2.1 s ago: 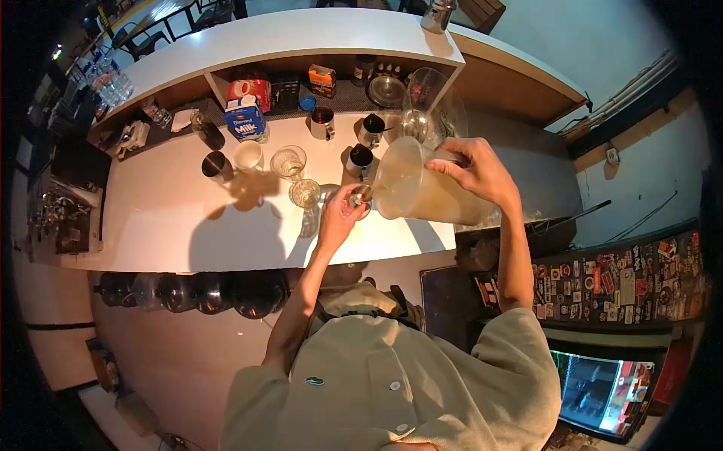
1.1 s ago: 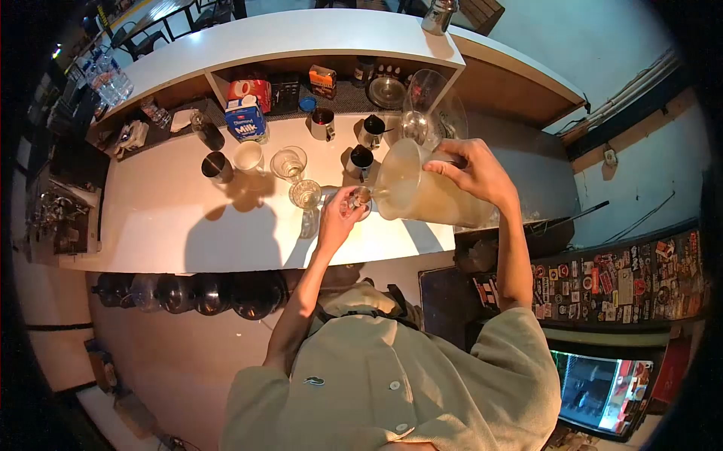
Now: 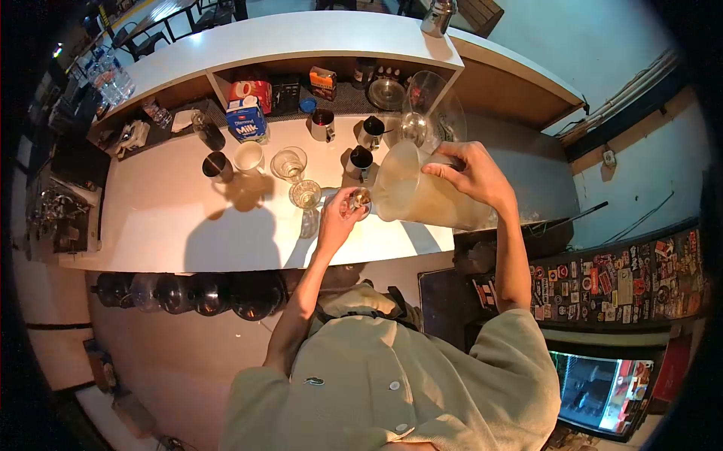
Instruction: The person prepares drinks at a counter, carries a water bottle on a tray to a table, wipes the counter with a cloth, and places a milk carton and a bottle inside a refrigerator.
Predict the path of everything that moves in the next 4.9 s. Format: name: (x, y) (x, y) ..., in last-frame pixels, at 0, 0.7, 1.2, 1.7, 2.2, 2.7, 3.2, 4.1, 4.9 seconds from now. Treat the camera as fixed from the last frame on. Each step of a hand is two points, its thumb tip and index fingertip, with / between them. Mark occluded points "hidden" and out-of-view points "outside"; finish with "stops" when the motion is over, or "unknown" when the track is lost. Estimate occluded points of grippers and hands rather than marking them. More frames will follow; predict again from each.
small steel jigger: (359, 200) (341, 194) (342, 196) (346, 198) (353, 201) (355, 200) (356, 200) (356, 202) (343, 198)
left hand: (364, 209)/(355, 189) (341, 204)/(339, 185) (339, 205)/(346, 188) (352, 208)/(345, 189) (357, 211)/(353, 189) (359, 210)/(354, 190) (359, 208)/(354, 189) (360, 211)/(354, 192) (343, 208)/(344, 190)
right hand: (426, 170)/(439, 164) (439, 170)/(450, 168) (438, 175)/(450, 173) (433, 171)/(446, 169) (419, 170)/(429, 164) (417, 171)/(429, 163) (417, 172)/(428, 163) (419, 173)/(429, 165) (440, 175)/(451, 173)

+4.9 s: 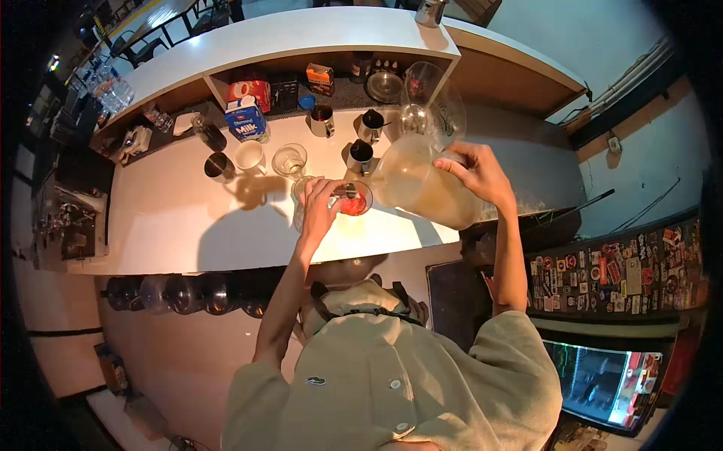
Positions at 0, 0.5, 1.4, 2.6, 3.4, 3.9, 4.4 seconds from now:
small steel jigger: (342, 192) (341, 191) (356, 191) (357, 188) (356, 189) (341, 188) (339, 188)
left hand: (343, 202)/(343, 184) (335, 196)/(344, 183) (359, 203)/(356, 182) (359, 200)/(355, 179) (357, 200)/(354, 180) (340, 198)/(341, 180) (336, 196)/(340, 181)
right hand: (436, 165)/(448, 162) (432, 169)/(440, 166) (414, 158)/(431, 150) (411, 155)/(425, 145) (412, 154)/(426, 147) (426, 156)/(438, 153) (427, 161)/(438, 158)

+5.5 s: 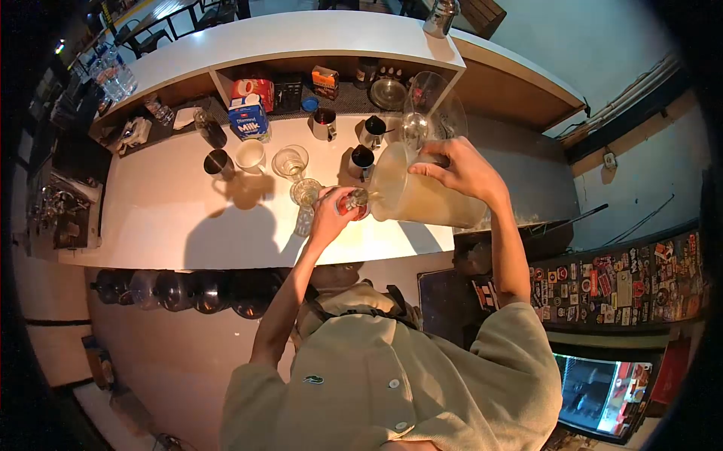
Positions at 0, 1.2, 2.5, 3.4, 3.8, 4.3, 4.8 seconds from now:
translucent plastic pitcher: (420, 193) (422, 191) (417, 191) (262, 198) (266, 193) stops
small steel jigger: (356, 200) (349, 197) (307, 212) (233, 220) (236, 212) stops
left hand: (356, 211)/(353, 191) (350, 207)/(347, 188) (313, 221)/(301, 207) (242, 217)/(235, 209) (242, 216)/(234, 206) (230, 232)/(216, 217) (228, 360)/(227, 351)
right hand: (412, 172)/(424, 157) (423, 168)/(433, 161) (450, 176)/(453, 181) (284, 210)/(282, 222) (267, 218)/(270, 227) (255, 233)/(266, 234) (260, 327)/(266, 321)

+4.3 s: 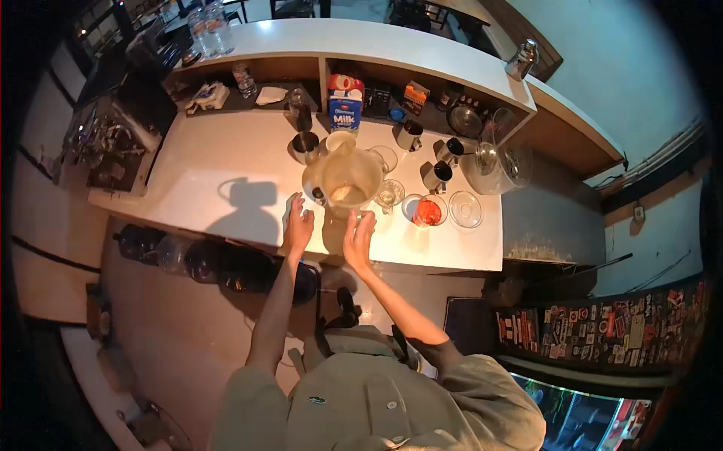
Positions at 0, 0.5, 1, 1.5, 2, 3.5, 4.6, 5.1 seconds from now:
round black serving tray: hidden hidden hidden hidden (37, 164) (83, 104) (78, 100) hidden
left hand: (310, 211)/(299, 194) (275, 336)/(275, 327) (176, 380)/(177, 373) (117, 362)/(119, 357) (75, 292)/(78, 289) (72, 114)/(74, 119) (63, 108)/(67, 107) unknown
right hand: (351, 214)/(357, 218) (328, 306)/(333, 302) (211, 357)/(212, 355) (132, 343)/(136, 342) (81, 273)/(81, 273) (82, 108)/(85, 112) (74, 105)/(76, 106) unknown

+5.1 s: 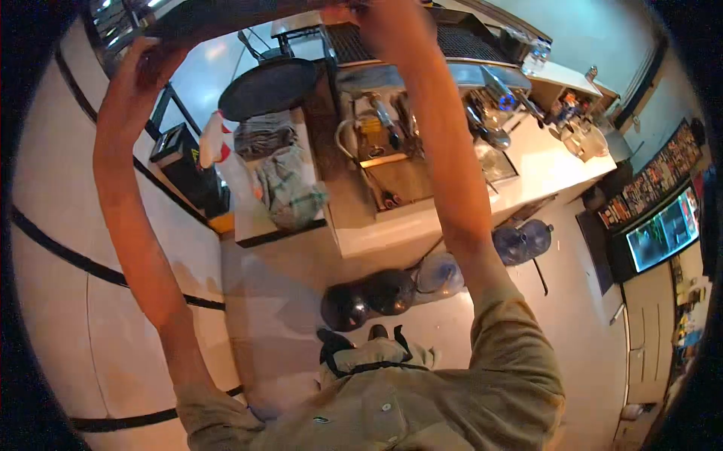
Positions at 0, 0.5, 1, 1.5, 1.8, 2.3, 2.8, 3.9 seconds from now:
round black serving tray: (254, 11) (479, 278) (552, 336) (584, 272) (580, 222) (555, 178) (551, 165) (562, 155)
left hand: (166, 57)/(167, 39) (410, 317)/(374, 286) (514, 336)/(503, 320) (557, 276)/(546, 267) (556, 224)/(542, 221) (540, 178)/(528, 177) (538, 168)/(533, 175) (546, 135)/(542, 134)
right hand: outside (576, 295)/(581, 262) (579, 354)/(584, 339) (607, 285)/(608, 272) (604, 235)/(604, 225) (574, 186)/(573, 178) (564, 175)/(565, 167) (544, 65)/(546, 58)

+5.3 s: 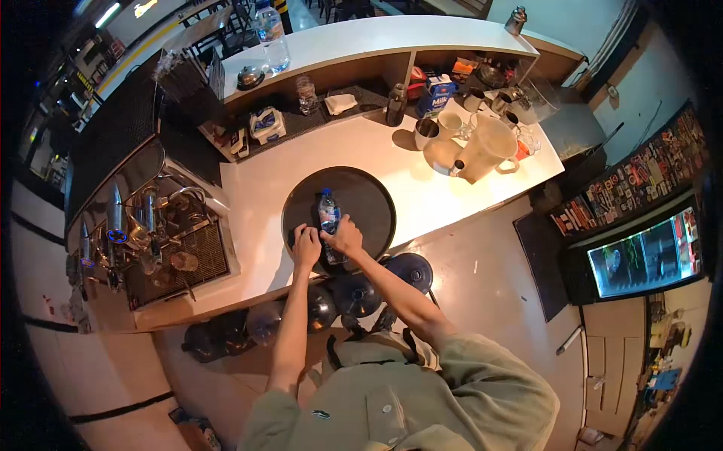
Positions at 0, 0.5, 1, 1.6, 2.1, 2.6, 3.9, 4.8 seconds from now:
water bottle with blue cap: (330, 221) (324, 220) (325, 220) (323, 219) (325, 222) (326, 219) (319, 227) (314, 227)
wrapped black straw: hidden hidden (189, 69) (186, 52) (316, 216) (352, 218) (342, 220) (331, 223)
left hand: (314, 229)/(314, 228) (258, 155)/(257, 159) (203, 68)/(191, 76) (184, 37)/(171, 43) (313, 201)/(313, 202) (336, 226)/(315, 215) (331, 248)/(309, 238) (330, 243)/(300, 234)
right hand: (321, 234)/(345, 220) (314, 233)/(339, 222) (315, 233)/(341, 217) (315, 231)/(339, 216) (327, 218)/(338, 214) (353, 231)/(358, 227) (342, 237)/(350, 228) (335, 239)/(345, 231)

